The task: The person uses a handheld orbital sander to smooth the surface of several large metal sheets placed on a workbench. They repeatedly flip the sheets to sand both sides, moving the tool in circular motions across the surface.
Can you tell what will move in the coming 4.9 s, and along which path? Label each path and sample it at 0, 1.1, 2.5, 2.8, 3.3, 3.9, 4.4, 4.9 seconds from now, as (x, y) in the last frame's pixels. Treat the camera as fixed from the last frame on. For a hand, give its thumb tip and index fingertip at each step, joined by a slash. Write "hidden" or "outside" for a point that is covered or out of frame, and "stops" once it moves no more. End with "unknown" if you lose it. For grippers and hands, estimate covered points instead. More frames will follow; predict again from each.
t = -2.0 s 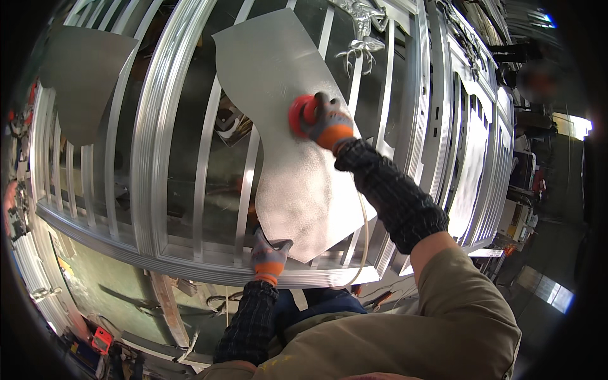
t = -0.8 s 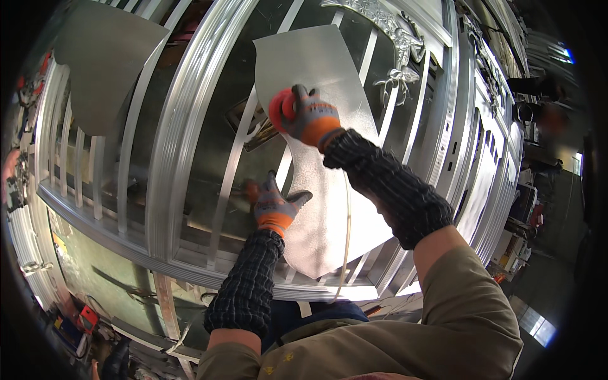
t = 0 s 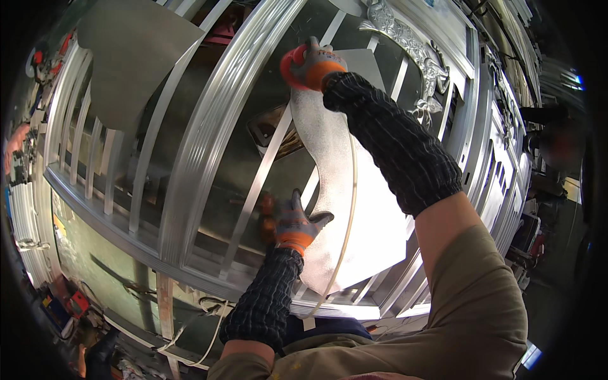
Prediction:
red orbital sander: (297, 66) (317, 174) (337, 72) (361, 106) (373, 86) (385, 146) (339, 109) (338, 125)
wavy-edged metal sheet: (351, 176) (350, 163) (344, 169) (340, 166) (342, 166) stops
pale air hose: (351, 218) (400, 276) (386, 233) (407, 255) (395, 237) (420, 274) (400, 259) (405, 273)
left hand: (331, 219)/(294, 192) (331, 219)/(293, 192) (321, 220)/(282, 194) stops
right hand: (291, 68)/(310, 43) (318, 188)/(320, 156) (339, 73)/(356, 55) (359, 112)/(375, 90) (371, 91)/(387, 76) (382, 155)/(396, 131) (337, 118)/(351, 94) (340, 134)/(352, 105)

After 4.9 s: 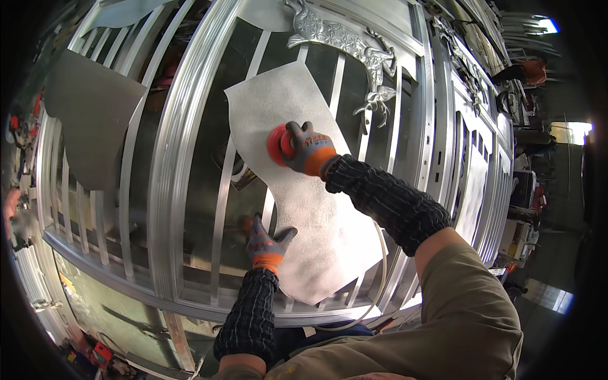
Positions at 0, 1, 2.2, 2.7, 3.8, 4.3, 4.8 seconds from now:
red orbital sander: (284, 143) (336, 247) (421, 333) (369, 369) (340, 338) (332, 325) (337, 329)
wavy-edged metal sheet: (306, 182) (298, 182) (315, 199) stops
left hand: (294, 233)/(254, 216) (283, 292)/(269, 279) (382, 363)/(382, 355) outside unknown
right hand: (288, 152)/(294, 120) (336, 254)/(350, 233) (424, 342)/(415, 337) (364, 373)/(373, 365) (348, 336)/(341, 338) (337, 323)/(329, 326) (341, 330)/(336, 332)

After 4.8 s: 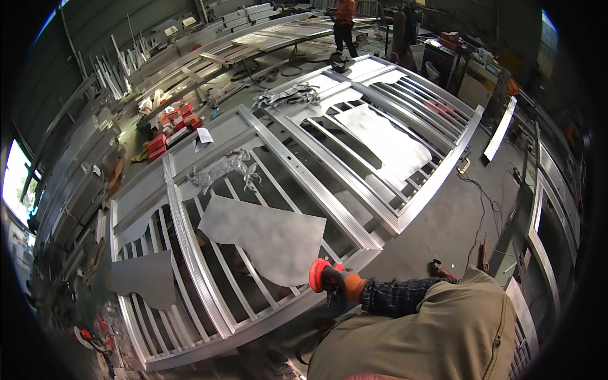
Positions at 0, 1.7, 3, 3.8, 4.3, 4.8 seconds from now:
red orbital sander: (323, 276) (434, 185) (472, 121) (476, 114) (469, 106) (468, 106)
right hand: (325, 275)/(328, 279) (435, 65)/(431, 57) (490, 143)/(488, 145) (480, 121)/(477, 123) (477, 112)/(474, 113) (468, 104)/(464, 105)

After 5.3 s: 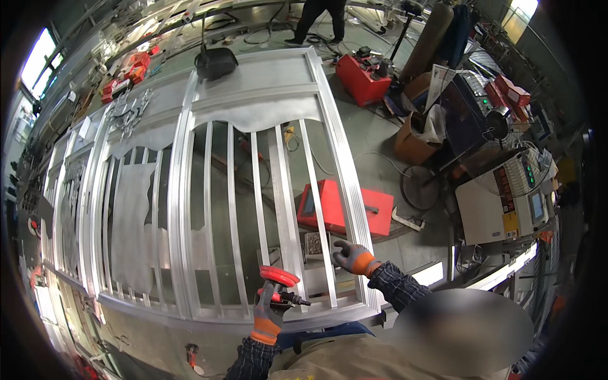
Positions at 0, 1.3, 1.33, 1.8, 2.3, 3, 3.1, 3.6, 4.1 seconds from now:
red orbital sander: (279, 284) (256, 278) (254, 279) (240, 303) (244, 285) (241, 287) (243, 290) stops
left hand: (271, 290)/(276, 281) (242, 280)/(262, 278) (241, 282)/(261, 280) (231, 302)/(240, 299) (226, 296)/(235, 289) (238, 290)/(244, 285) (234, 294)/(243, 288) (229, 297)/(242, 292) (229, 299)/(243, 293)
right hand: (336, 255)/(337, 246) (315, 136)/(319, 124) (315, 127)/(319, 115) (298, 33)/(318, 26) (292, 59)/(302, 56) (343, 60)/(357, 59) (336, 61)/(352, 59) (341, 59)/(356, 60) (353, 51)/(377, 48)

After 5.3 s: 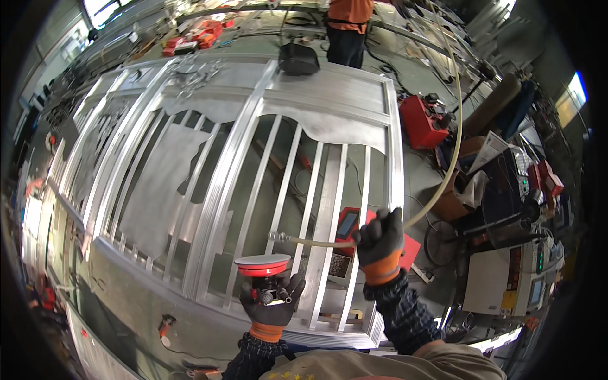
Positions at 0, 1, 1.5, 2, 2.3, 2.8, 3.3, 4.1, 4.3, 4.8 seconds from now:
red orbital sander: (264, 274) (169, 374) outside (119, 376) (125, 372) (128, 368) (102, 344) (58, 294) (55, 279) (45, 240)
pale air hose with metal coupler: (432, 201) (254, 334) (240, 364) (143, 336) (136, 330) (125, 319) (92, 288) (63, 244) (52, 229) (38, 213)
left hand: (240, 286)/(271, 268) outside/(168, 363) outside/(149, 376) outside/(119, 376) outside/(122, 372) (140, 375)/(130, 363) (108, 350)/(106, 341) (62, 299)/(60, 291) (57, 285)/(57, 278) (49, 251)/(49, 244)
right hand: (401, 206)/(382, 216) outside (154, 373)/(151, 364) (129, 370)/(115, 361) (123, 365)/(112, 357) (129, 359)/(121, 349) (101, 337)/(98, 329) (61, 284)/(59, 278) (56, 272)/(55, 267) (45, 249)/(40, 242)

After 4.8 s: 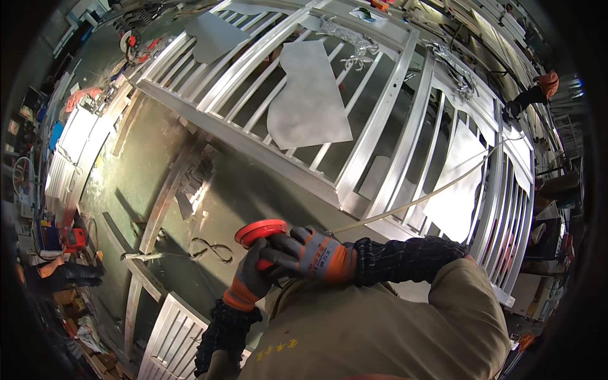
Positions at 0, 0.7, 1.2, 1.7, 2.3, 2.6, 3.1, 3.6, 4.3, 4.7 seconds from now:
red orbital sander: (263, 239) (233, 129) (287, 135) (312, 71) (299, 53) (287, 52) (313, 59) (305, 117) (346, 124) (407, 139)
wavy-edged metal sheet: (308, 100) (308, 100) (304, 95) (304, 96) (304, 94) (304, 95) (306, 95) (309, 99) (304, 84) (342, 81)
pale air hose with metal coupler: (418, 200) (362, 112) (386, 135) (396, 96) (398, 82) (389, 86) (396, 77) (391, 110) (410, 103) (422, 89)
left hand: (280, 265)/(271, 244) (213, 166)/(222, 155) (270, 123)/(259, 117) (276, 128)/(262, 124) (276, 128)/(262, 123) (274, 131)/(259, 125) (274, 130)/(260, 124) (269, 128)/(260, 121) (280, 114)/(278, 115) (364, 88)/(358, 80)
right hand: (290, 269)/(265, 253) (236, 147)/(237, 117) (281, 143)/(293, 129) (308, 70)/(320, 63) (296, 52)/(306, 46) (285, 51)/(296, 44) (310, 58)/(321, 52) (301, 126)/(308, 112) (341, 130)/(365, 119) (405, 136)/(429, 138)

